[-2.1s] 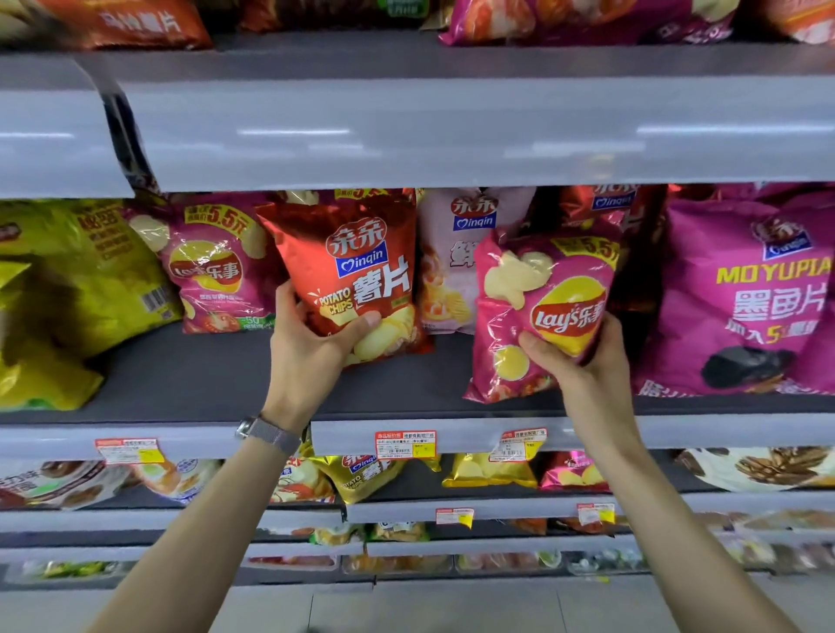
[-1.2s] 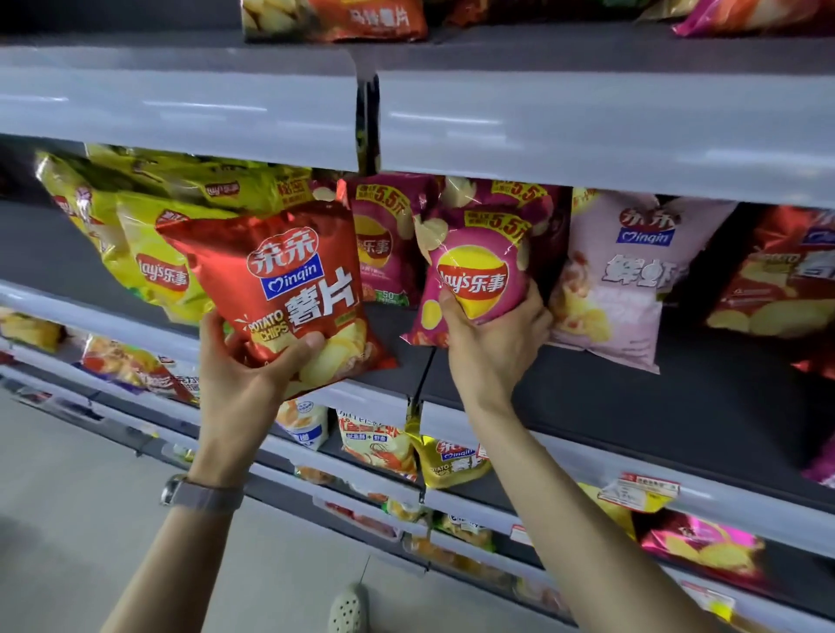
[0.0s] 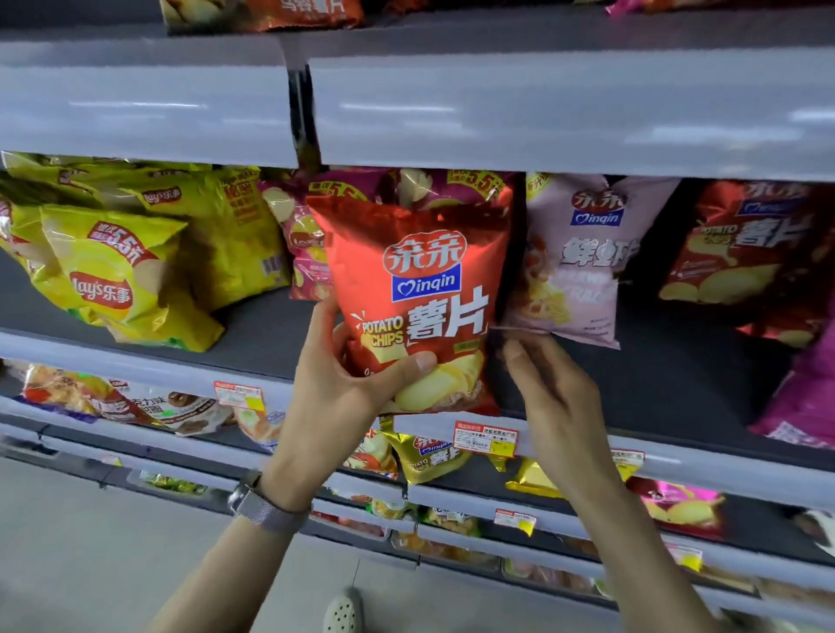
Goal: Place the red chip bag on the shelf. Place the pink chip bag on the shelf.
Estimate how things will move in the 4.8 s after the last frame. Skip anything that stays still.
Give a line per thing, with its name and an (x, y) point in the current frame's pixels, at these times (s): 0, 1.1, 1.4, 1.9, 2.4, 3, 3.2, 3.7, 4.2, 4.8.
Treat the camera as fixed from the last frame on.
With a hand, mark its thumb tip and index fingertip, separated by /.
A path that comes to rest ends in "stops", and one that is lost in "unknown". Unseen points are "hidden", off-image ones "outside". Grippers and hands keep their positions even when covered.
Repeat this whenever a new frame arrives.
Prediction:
red Qinqin potato chip bag: (417, 300) (738, 272) (748, 272) (758, 283) (767, 278) stops
left hand: (427, 364)/(376, 304) (742, 323)/(682, 262) (736, 326)/(693, 256) (730, 345)/(701, 287) (704, 415)/(715, 384) outside outside outside outside outside
right hand: (511, 348)/(500, 335) (684, 377)/(737, 342) (718, 366)/(746, 321) (707, 351)/(740, 321) (817, 479)/(824, 457) outside outside outside outside outside

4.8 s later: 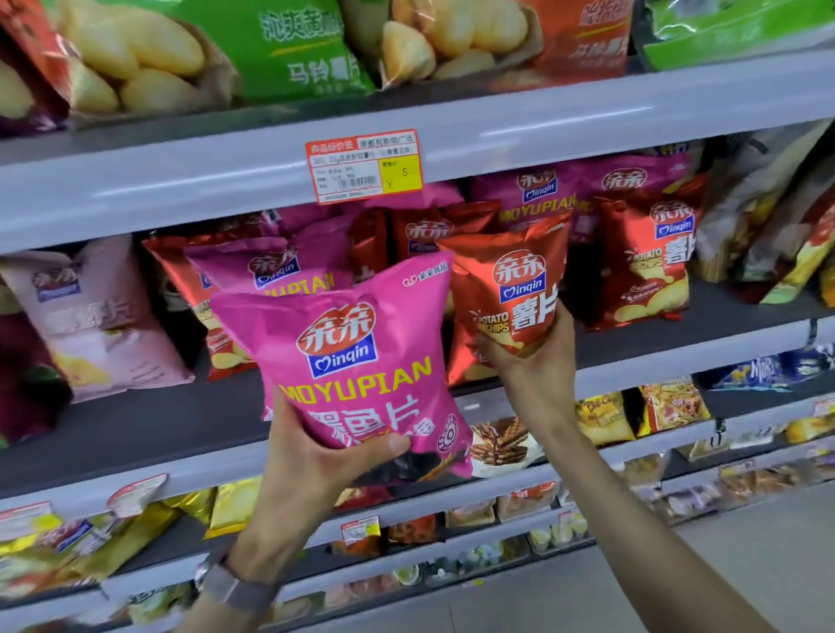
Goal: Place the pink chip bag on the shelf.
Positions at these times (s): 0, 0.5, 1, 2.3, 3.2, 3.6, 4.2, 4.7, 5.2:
pink Moyupian chip bag: (359, 378) (316, 387) (458, 331) (561, 260) (569, 277) stops
red Qinqin potato chip bag: (509, 298) (453, 286) hidden (444, 292) stops
red Qinqin potato chip bag: (650, 255) (650, 255) (650, 255) (650, 255) (650, 255) (650, 255) (652, 238) (750, 262) (583, 311)
left hand: (405, 453)/(340, 372) (366, 455)/(296, 379) (490, 393)/(419, 319) (579, 301)/(523, 266) (558, 393)/(555, 334) (538, 387)/(537, 352) (491, 395)/(479, 357) (538, 384)/(524, 342) (382, 379)/(368, 341)
right hand: (472, 338)/(535, 292) (415, 334)/(493, 298) (537, 367)/(521, 351) (588, 306)/(604, 278) (587, 354)/(602, 336) (640, 325)/(680, 294) (620, 278)/(692, 228) (698, 295)/(828, 242) (548, 359)/(651, 281)

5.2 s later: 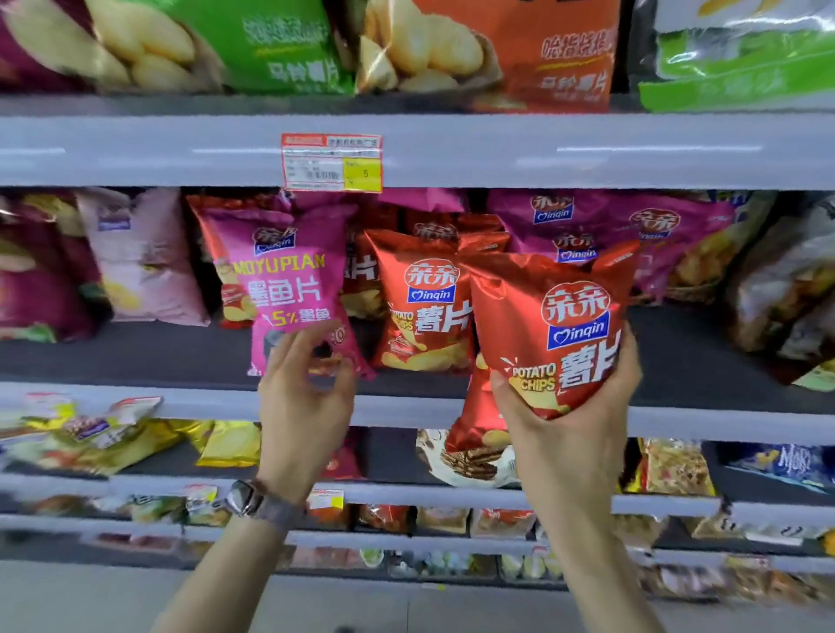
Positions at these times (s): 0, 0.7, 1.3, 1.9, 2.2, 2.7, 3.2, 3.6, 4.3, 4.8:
pink Moyupian chip bag: (290, 285) (287, 288) (103, 292) (92, 326) (142, 331) (409, 348) (720, 352) (710, 298) (676, 305) (678, 309)
red Qinqin potato chip bag: (548, 342) (428, 360) (308, 293) (315, 287) (302, 291) (448, 320) stops
left hand: (344, 360)/(338, 323) (318, 313)/(266, 281) (157, 324)/(89, 291) (137, 366)/(69, 323) (180, 378)/(115, 326) (449, 409)/(370, 329) (779, 425)/(688, 327) (746, 371)/(658, 295) (689, 378)/(645, 299) (691, 393)/(646, 323)
right hand: (490, 379)/(620, 327) (373, 405)/(488, 338) (261, 328)/(362, 282) (276, 321)/(358, 293) (271, 363)/(337, 312) (413, 438)/(454, 371) (751, 421)/(767, 372) (729, 355)/(747, 316) (699, 369)/(699, 325) (705, 367)/(704, 337)

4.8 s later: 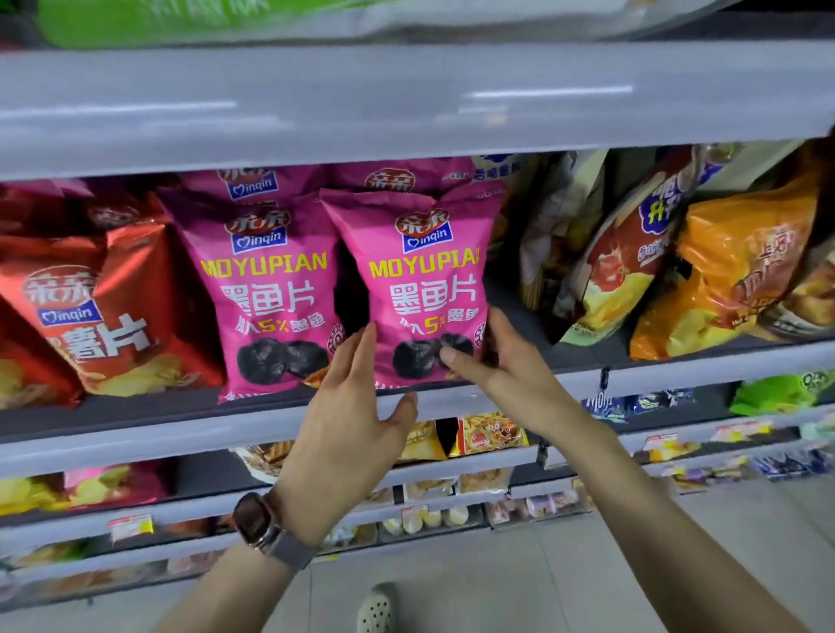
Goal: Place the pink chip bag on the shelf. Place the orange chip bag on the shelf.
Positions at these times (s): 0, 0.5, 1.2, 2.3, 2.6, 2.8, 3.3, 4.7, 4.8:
orange Oishi chip bag: (728, 274) (728, 274) (728, 274) (739, 264) (741, 286) (735, 332) (809, 433) outside outside
cream potato wedge snack bag: (809, 294) (809, 294) (809, 294) (833, 231) (799, 238) (748, 244) (677, 237) (632, 273) (632, 273)
left hand: (412, 387)/(372, 312) (549, 439)/(512, 388) (723, 397)/(688, 374) (748, 313)/(703, 290) (758, 333)/(700, 318) (762, 376)/(684, 359) (814, 488)/(753, 455) outside outside
right hand: (441, 351)/(456, 313) (595, 408)/(580, 380) outside/(816, 393) outside outside (813, 304)/(808, 267) (754, 316)/(748, 279) outside outside

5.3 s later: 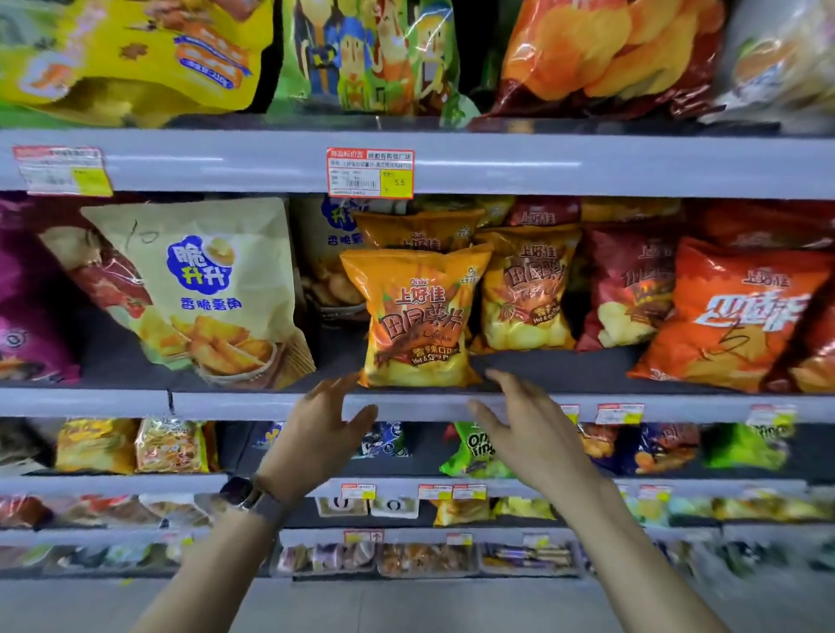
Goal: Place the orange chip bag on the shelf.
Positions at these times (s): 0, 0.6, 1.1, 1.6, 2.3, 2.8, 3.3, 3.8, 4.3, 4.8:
orange Oishi chip bag: (526, 287) (526, 287) (526, 287) (524, 285) (535, 292) (546, 303) (530, 318) (506, 329) (499, 341) (543, 320)
dark red Oishi chip bag: (629, 287) (629, 287) (629, 287) (629, 287) (635, 278) (647, 275) (641, 268) (632, 269) (585, 265) (670, 251)
left hand: (375, 406)/(363, 370) (497, 433)/(487, 385) (552, 367)/(504, 312) (562, 314)/(496, 296) (577, 324)/(518, 298) (577, 338)/(519, 304) (570, 359)/(502, 318) (549, 376)/(479, 338) (543, 389)/(466, 355) (577, 364)/(511, 324)
right hand: (469, 399)/(490, 366) (564, 427)/(581, 403) (630, 368)/(655, 335) (611, 354)/(642, 310) (605, 333)/(664, 292) (600, 335)/(652, 287) (601, 311)/(667, 283) (584, 289)/(643, 275) (531, 302)/(582, 273) (603, 317)/(610, 295)

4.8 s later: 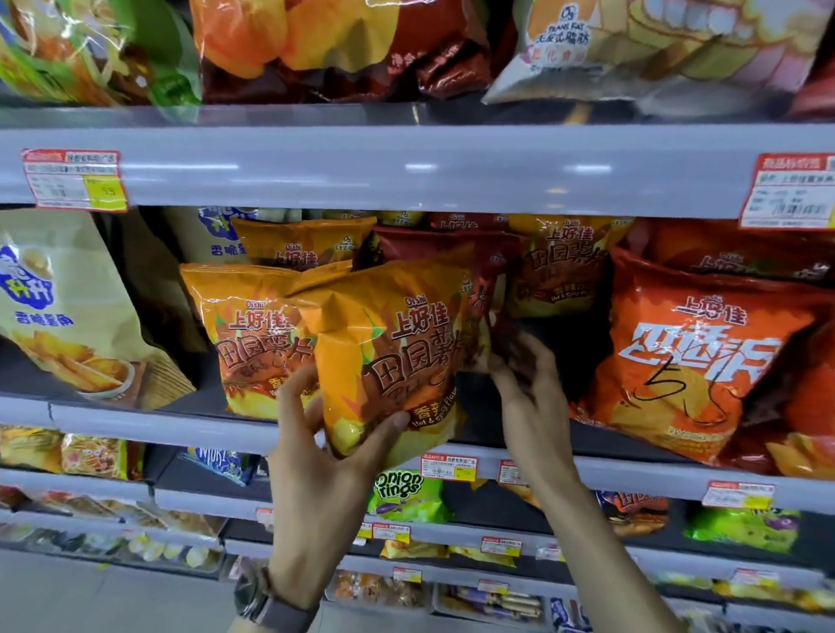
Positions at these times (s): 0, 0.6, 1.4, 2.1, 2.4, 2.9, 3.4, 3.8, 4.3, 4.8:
orange Oishi chip bag: (391, 359) (555, 304) (576, 299) (578, 294) (573, 298) stops
left hand: (406, 423)/(329, 366) (555, 337)/(498, 298) (565, 335)/(546, 306) (572, 300)/(527, 244) (559, 327)/(522, 282) (449, 462)/(457, 421) (452, 602)/(457, 547) (589, 552)/(584, 503) (713, 475)/(646, 384) (733, 399)/(639, 348)
right hand: (492, 356)/(514, 328) (551, 417)/(573, 377) (543, 390)/(570, 356) (524, 381)/(554, 348) (514, 387)/(544, 347) (498, 475)/(513, 433) outside/(587, 626) (803, 627)/(812, 604) outside outside

